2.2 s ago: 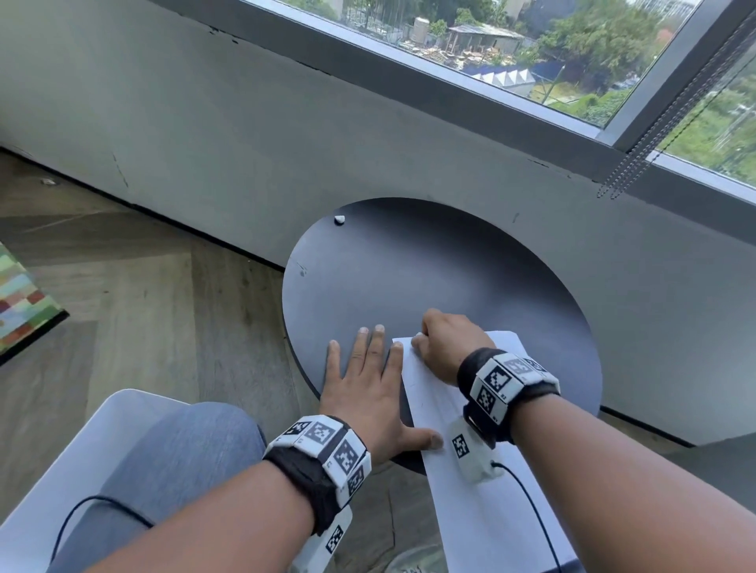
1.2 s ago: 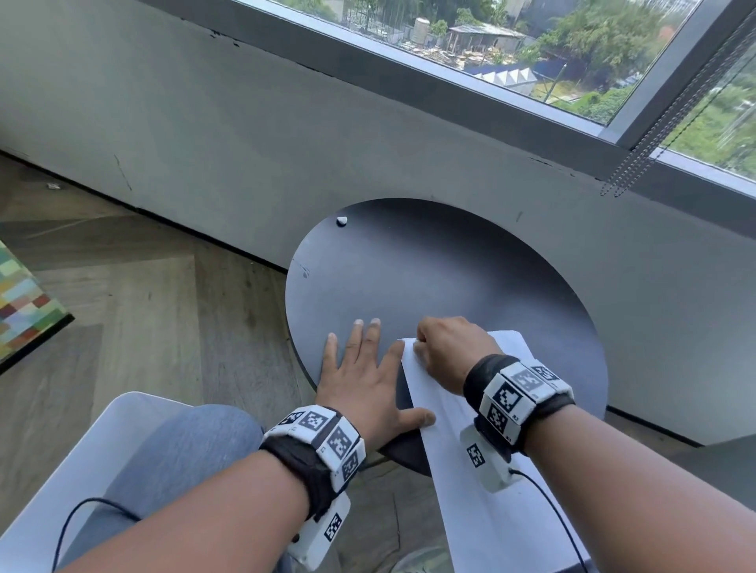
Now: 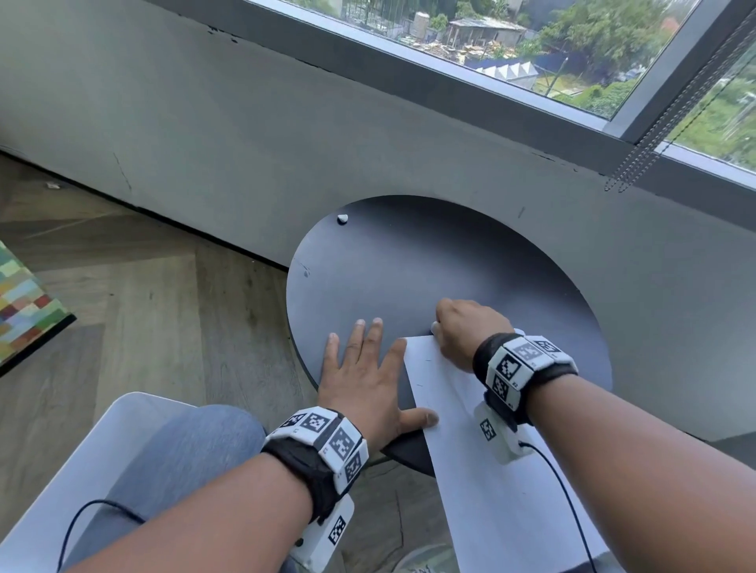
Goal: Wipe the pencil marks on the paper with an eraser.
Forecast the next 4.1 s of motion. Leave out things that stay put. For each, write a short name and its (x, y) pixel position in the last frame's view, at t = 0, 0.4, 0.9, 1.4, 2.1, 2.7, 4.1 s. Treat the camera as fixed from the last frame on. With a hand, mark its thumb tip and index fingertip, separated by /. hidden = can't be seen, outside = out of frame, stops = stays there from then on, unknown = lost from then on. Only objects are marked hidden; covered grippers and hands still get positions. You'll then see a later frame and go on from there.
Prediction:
white sheet of paper: (496, 455) (496, 455) (493, 445) (495, 442) (501, 451) (504, 451) (474, 421)
left hand: (437, 410)/(401, 333) (433, 407)/(401, 332) (436, 409)/(403, 333) (426, 394)/(397, 326) (443, 396)/(416, 328) (477, 436)/(470, 353) (450, 447)/(467, 343)
right hand: (442, 320)/(448, 325) (418, 371)/(433, 375) (433, 373)/(445, 375) (510, 366)/(517, 377) (508, 372)/(518, 381) (508, 364)/(514, 374) (464, 415)/(471, 418)

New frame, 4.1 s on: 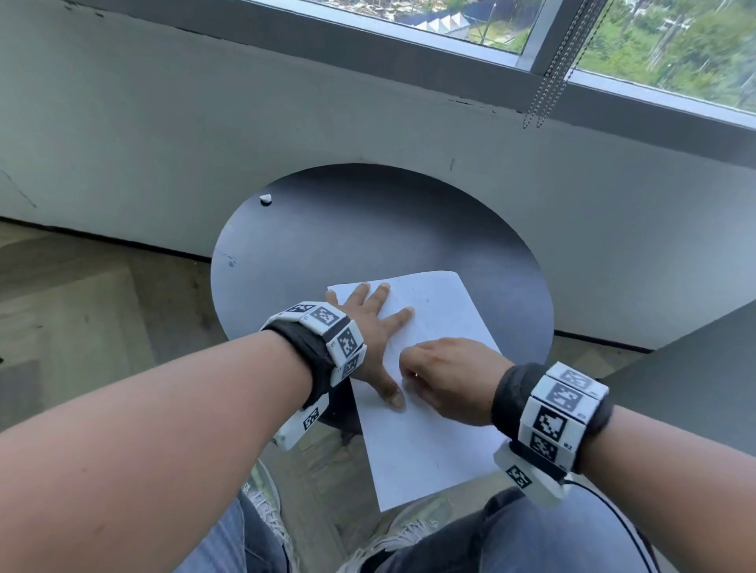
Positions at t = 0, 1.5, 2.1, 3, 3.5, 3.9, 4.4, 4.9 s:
white sheet of paper: (419, 378) (426, 374) (427, 374) (422, 356) stops
left hand: (402, 408)/(409, 304) (395, 402)/(413, 302) (396, 403)/(414, 302) (388, 385)/(409, 293) (396, 412)/(411, 310) stops
right hand: (410, 374)/(419, 376) (427, 316)/(436, 319) (426, 343)/(435, 346) (428, 308)/(435, 312) (423, 337)/(425, 337) (420, 344)/(429, 344) (427, 391)/(441, 390) (437, 332)/(446, 335)

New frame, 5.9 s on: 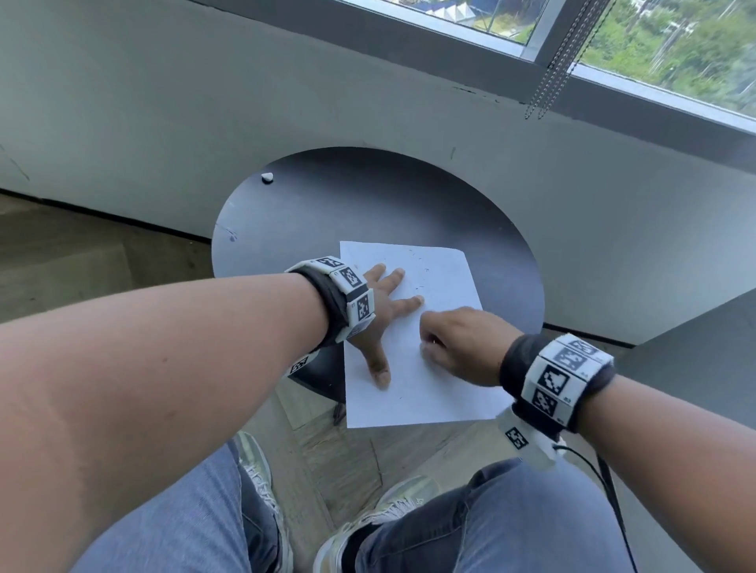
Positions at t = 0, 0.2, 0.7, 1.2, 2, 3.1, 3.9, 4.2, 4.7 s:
white sheet of paper: (417, 331) (418, 320) (421, 310) (419, 310) (419, 296) stops
left hand: (386, 386)/(418, 292) (390, 368)/(412, 298) (375, 381)/(397, 297) (375, 381)/(398, 293) (375, 369)/(394, 294) (384, 356)/(413, 299) (393, 374)/(425, 302) stops
right hand: (425, 342)/(435, 343) (426, 310)/(429, 315) (405, 363)/(417, 364) (401, 332)/(406, 330) (398, 336)/(403, 338) (431, 334)/(440, 339) (434, 316)/(442, 318) (420, 348)/(427, 349) (433, 333)/(440, 335)

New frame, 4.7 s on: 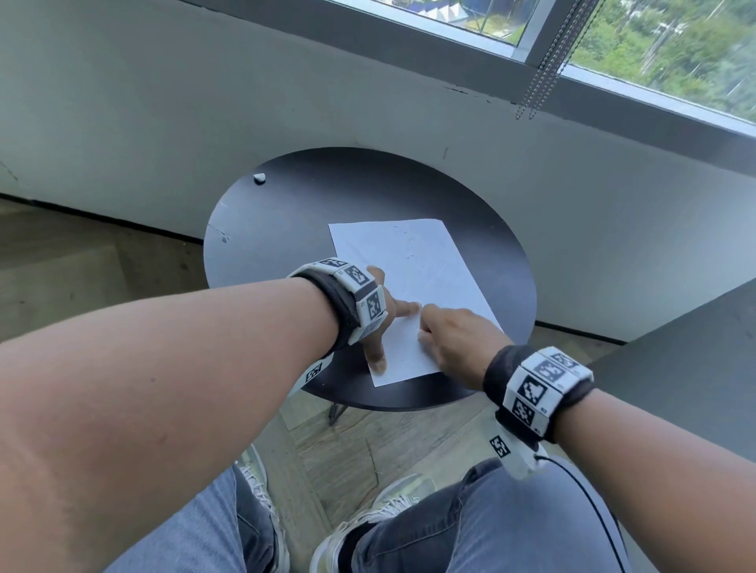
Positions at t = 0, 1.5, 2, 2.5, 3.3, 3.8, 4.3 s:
white sheet of paper: (413, 295) (437, 309) (436, 309) (423, 311) stops
small eraser: hidden (408, 365) hidden hidden hidden (426, 353) hidden
left hand: (387, 373)/(420, 298) (377, 349)/(393, 297) (378, 351)/(397, 301) (367, 355)/(390, 312) (403, 349)/(401, 301) (410, 387)/(400, 300) (412, 388)/(400, 302)
right hand: (427, 332)/(434, 333) (405, 362)/(413, 365) (407, 339)/(416, 340) (443, 335)/(448, 343) (452, 334)/(453, 341) (416, 351)/(424, 355) (438, 317)/(443, 322)

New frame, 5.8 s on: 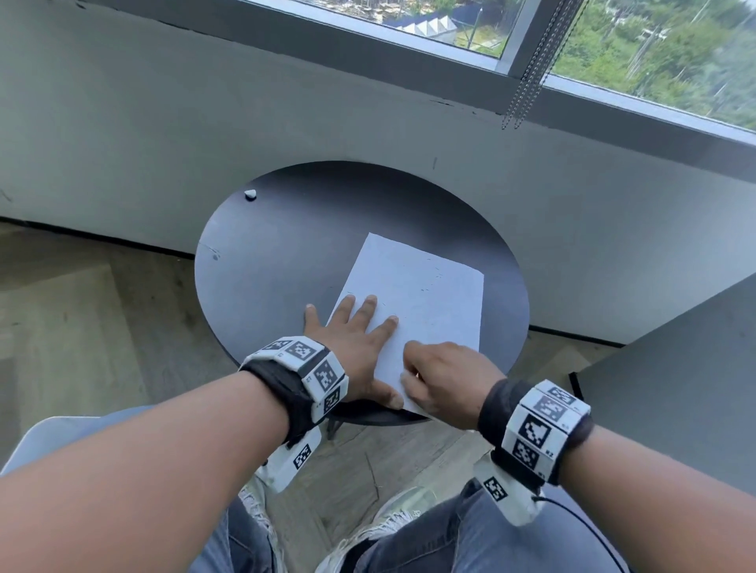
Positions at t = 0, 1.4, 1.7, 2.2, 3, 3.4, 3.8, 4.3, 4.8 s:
right hand: (406, 373)/(421, 374) (440, 341)/(450, 346) (453, 331)/(462, 337) (470, 325)/(478, 331) (476, 327)/(485, 332) (449, 358)/(459, 363) (451, 362)/(462, 368) (492, 327)/(497, 331) (435, 360)/(446, 366)

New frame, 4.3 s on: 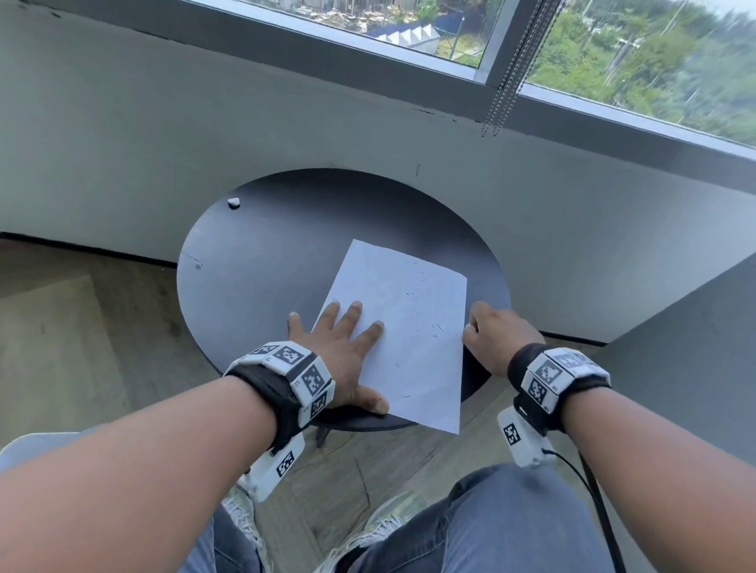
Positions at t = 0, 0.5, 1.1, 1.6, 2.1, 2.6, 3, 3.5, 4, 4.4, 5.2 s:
white sheet of paper: (396, 328) (395, 330) (393, 329) (383, 353) (379, 370) stops
left hand: (390, 406)/(380, 320) (392, 404)/(379, 320) (392, 403)/(377, 321) (393, 396)/(370, 348) (386, 403)/(357, 315) stops
right hand: (476, 329)/(481, 334) (420, 364)/(431, 369) (433, 344)/(441, 349) (454, 321)/(457, 326) (375, 373)/(384, 377) (386, 344)/(396, 347) (397, 314)/(405, 317) (363, 341)/(373, 342) (378, 331)/(388, 335) (399, 300)/(405, 304) (407, 296)/(414, 301)

